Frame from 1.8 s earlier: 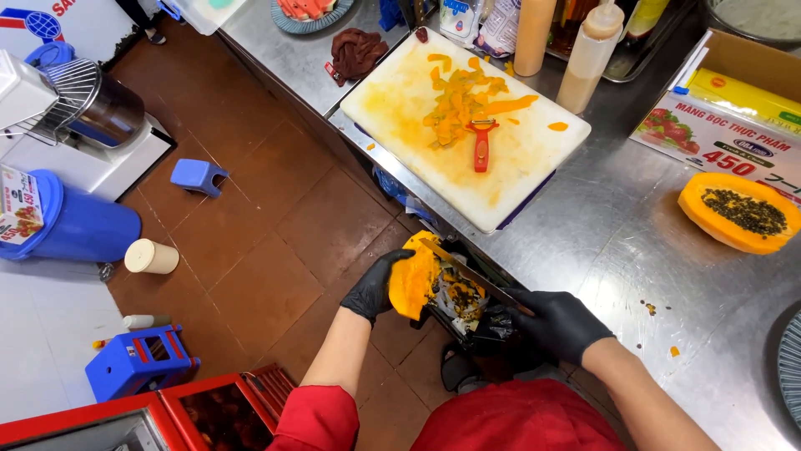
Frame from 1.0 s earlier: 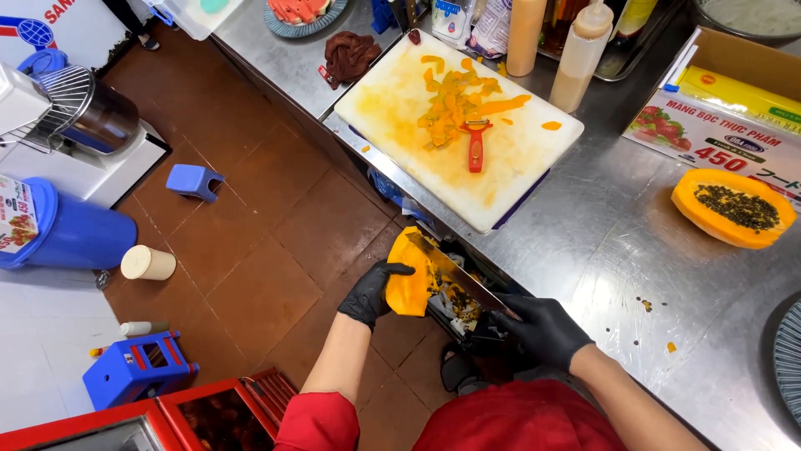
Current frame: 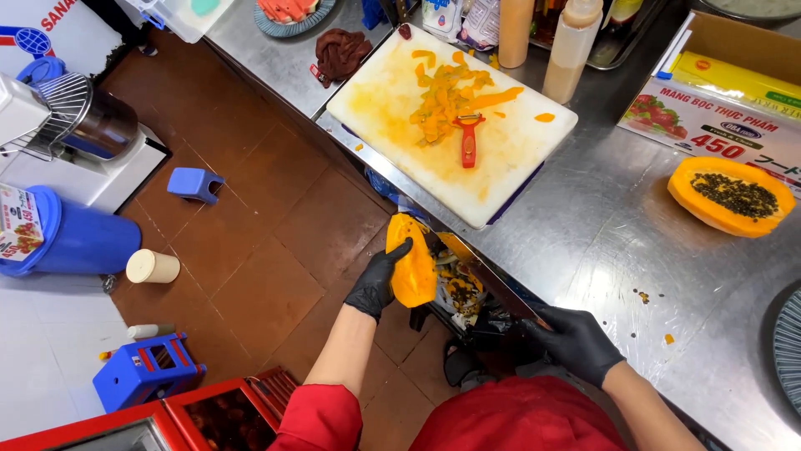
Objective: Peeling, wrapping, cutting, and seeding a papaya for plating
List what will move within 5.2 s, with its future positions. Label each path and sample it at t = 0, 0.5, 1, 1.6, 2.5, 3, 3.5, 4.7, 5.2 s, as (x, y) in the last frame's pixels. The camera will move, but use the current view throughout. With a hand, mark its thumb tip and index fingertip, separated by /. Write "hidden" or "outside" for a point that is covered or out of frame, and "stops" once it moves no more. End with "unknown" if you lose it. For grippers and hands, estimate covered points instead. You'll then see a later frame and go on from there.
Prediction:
large kitchen knife: (494, 281) (468, 300) (469, 294) (465, 292) (443, 260) (421, 253) (418, 254) (449, 258) (438, 233)
long peeled papaya piece: (411, 261) (409, 246) (412, 245) (408, 236) (417, 254) (421, 273) (412, 277) (408, 263) (417, 284)
left hand: (409, 239)/(420, 242) (399, 225)/(417, 226) (401, 226)/(415, 227) (391, 219)/(404, 214) (413, 237)/(434, 233) (409, 254)/(433, 256) (404, 250)/(418, 261) (414, 256)/(418, 251) (435, 278)/(429, 270)
right hand: (527, 327)/(518, 312) (520, 347)/(506, 321) (517, 341)/(505, 315) (516, 341)/(501, 314) (490, 303)/(473, 277) (463, 294)/(450, 272) (455, 297)/(448, 265) (496, 315)/(475, 275) (477, 274)/(465, 248)

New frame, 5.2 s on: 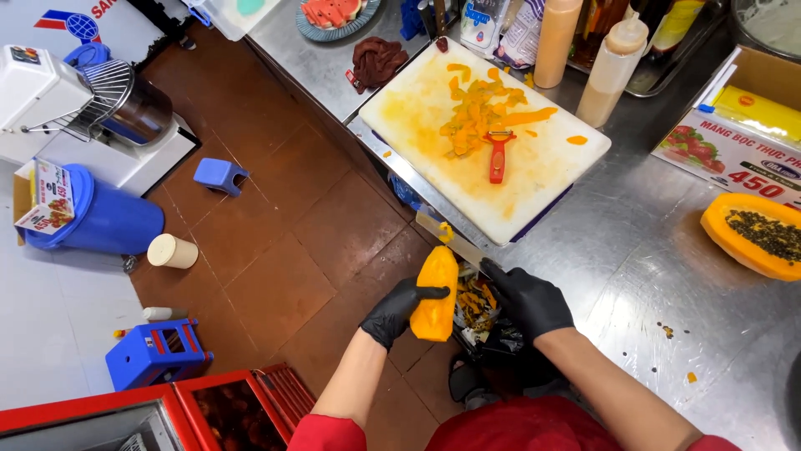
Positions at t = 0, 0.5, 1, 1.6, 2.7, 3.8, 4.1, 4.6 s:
large kitchen knife: (461, 244) (462, 269) (479, 293) (469, 273) (482, 281) outside outside outside
long peeled papaya piece: (436, 293) (403, 285) (392, 287) (368, 348) (376, 359) outside outside outside
left hand: (455, 289)/(448, 281) (418, 269)/(404, 267) (401, 270)/(390, 270) (370, 324)/(369, 332) (375, 336)/(377, 347) outside outside outside
right hand: (496, 289)/(486, 262) (481, 307)/(478, 282) (491, 327)/(496, 319) (480, 291)/(488, 285) (485, 317)/(497, 321) outside outside outside

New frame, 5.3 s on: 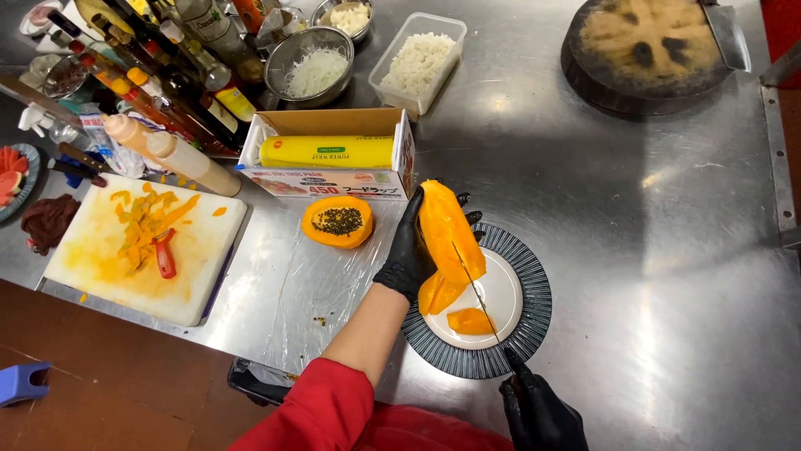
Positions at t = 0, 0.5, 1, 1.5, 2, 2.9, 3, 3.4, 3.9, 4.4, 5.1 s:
large kitchen knife: (483, 307) (495, 306) (506, 289) (503, 286) (497, 282) (499, 268) (502, 272) (537, 257) (636, 244) (625, 274) (543, 295)
long peeled papaya piece: (449, 233) (463, 239) (490, 258) (482, 249) (487, 286) (481, 278) (481, 278) (490, 264) (488, 257) (468, 283) (468, 283)
long peeled papaya slice: hidden hidden hidden hidden (509, 276) hidden hidden hidden hidden (489, 262) (477, 261)
left hand: (421, 189)/(448, 201) (434, 187)/(466, 194) (458, 203)/(494, 205) (436, 188)/(472, 181) (466, 218)/(516, 226) (495, 288)/(495, 290) (492, 294)/(496, 300) (487, 298)/(512, 275) (466, 280)/(489, 245) (465, 252)/(493, 232) (322, 309)/(322, 295)
right hand: (508, 388)/(516, 360) (513, 387)/(519, 360) (512, 360)/(518, 338) (519, 367)/(524, 344) (512, 347)/(521, 326) (520, 313)/(520, 282) (534, 312)/(531, 282) (579, 293)/(580, 266) (643, 315)/(664, 310) (626, 348)/(652, 323) (547, 342)/(559, 313)

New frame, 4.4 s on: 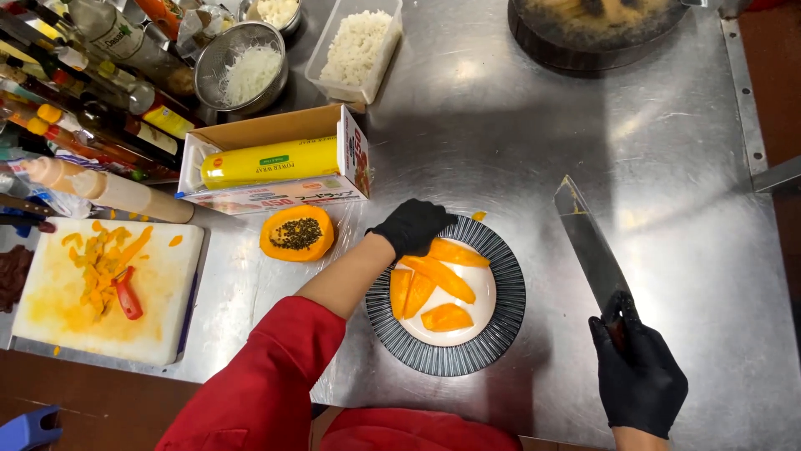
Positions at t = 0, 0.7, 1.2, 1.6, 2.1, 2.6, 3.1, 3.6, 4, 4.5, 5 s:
large kitchen knife: (592, 251) (511, 285) (260, 388) outside (154, 365) (268, 368) (359, 317) (315, 292) (281, 296) (280, 299) (290, 296)
papaya half with black seeds: (297, 233) (297, 233) (297, 233) (297, 233) (297, 233) (297, 233) (295, 237) (295, 268) (281, 291) (287, 289) (290, 288)
left hand: (432, 246)/(458, 220) (290, 333)/(287, 318) outside/(186, 441) outside (65, 406)/(74, 390) (241, 268)/(264, 272) (290, 242)/(286, 248) (286, 278)/(281, 276) (274, 299)/(272, 294) (275, 297)/(271, 298) (282, 294)/(275, 299)
right hand: (600, 328)/(623, 299) (521, 333)/(530, 301) (305, 428)/(294, 398) outside (164, 409)/(178, 382) (246, 435)/(270, 411) (361, 379)/(378, 355) (334, 340)/(341, 316) (311, 338)/(309, 312) (305, 338)/(307, 314) (308, 333)/(318, 317)

